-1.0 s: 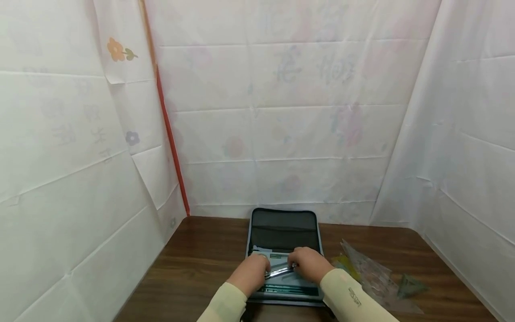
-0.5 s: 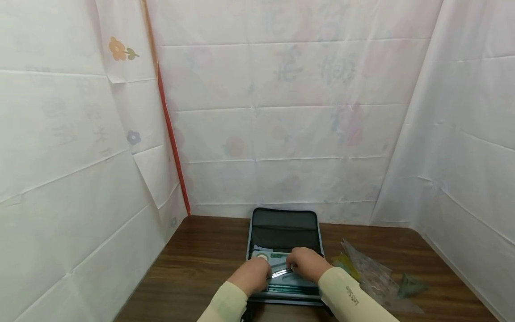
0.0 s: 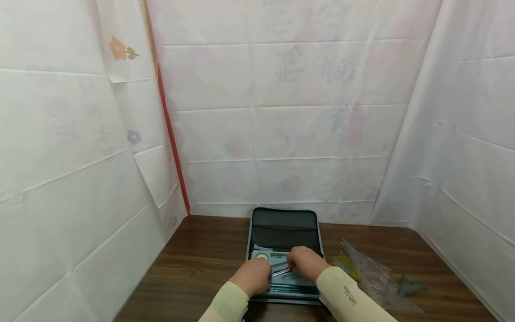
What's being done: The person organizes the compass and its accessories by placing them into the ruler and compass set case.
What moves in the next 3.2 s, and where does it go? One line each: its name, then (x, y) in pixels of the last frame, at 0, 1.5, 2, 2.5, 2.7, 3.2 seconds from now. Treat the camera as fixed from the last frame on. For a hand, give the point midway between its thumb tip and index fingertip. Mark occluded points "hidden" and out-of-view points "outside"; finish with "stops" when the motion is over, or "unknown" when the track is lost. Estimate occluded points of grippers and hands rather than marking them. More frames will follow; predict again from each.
silver metal divider compass: hidden hidden (343, 316) (339, 315) (338, 315) (334, 281)

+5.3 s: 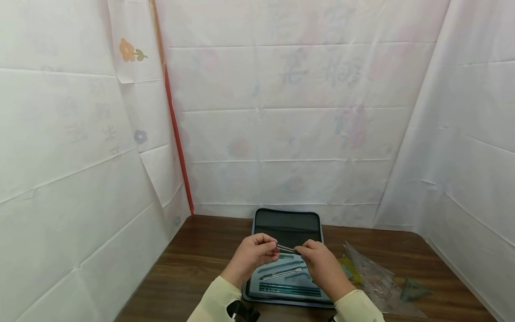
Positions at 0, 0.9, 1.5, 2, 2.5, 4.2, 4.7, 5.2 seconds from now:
silver metal divider compass: (287, 250) (275, 267) (276, 268) (278, 268) (277, 268) (285, 264) stops
left hand: (270, 246) (258, 270) (257, 275) (266, 294) stops
right hand: (291, 255) (279, 267) (278, 270) (275, 282) (274, 291) unknown

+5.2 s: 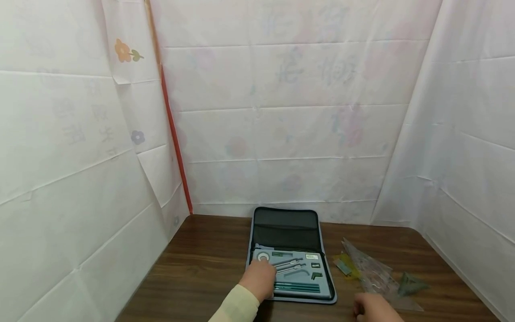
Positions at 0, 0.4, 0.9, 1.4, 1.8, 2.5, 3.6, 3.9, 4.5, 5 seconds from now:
tiny compass accessory: hidden (334, 271) (303, 256) (291, 249) (287, 250) hidden hidden hidden hidden hidden
left hand: (263, 289) (263, 290) (264, 288) (264, 290) (265, 290) (264, 288) (264, 290) (264, 290) (267, 289) (299, 280)
right hand: (348, 315) (328, 278) (299, 259) (286, 253) (282, 254) (281, 266) unknown

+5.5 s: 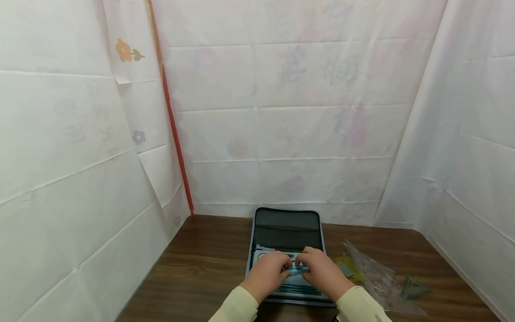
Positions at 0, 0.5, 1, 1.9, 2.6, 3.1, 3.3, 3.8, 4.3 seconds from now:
small blue utility knife: (296, 269) (292, 275) stops
left hand: (286, 276) (281, 283) (278, 288) (277, 289) (273, 293) (269, 278) (268, 279) (260, 265) (241, 225)
right hand: (292, 274) (288, 277) (289, 278) (289, 288) (284, 292) (286, 285) (287, 288) (285, 284) (283, 284)

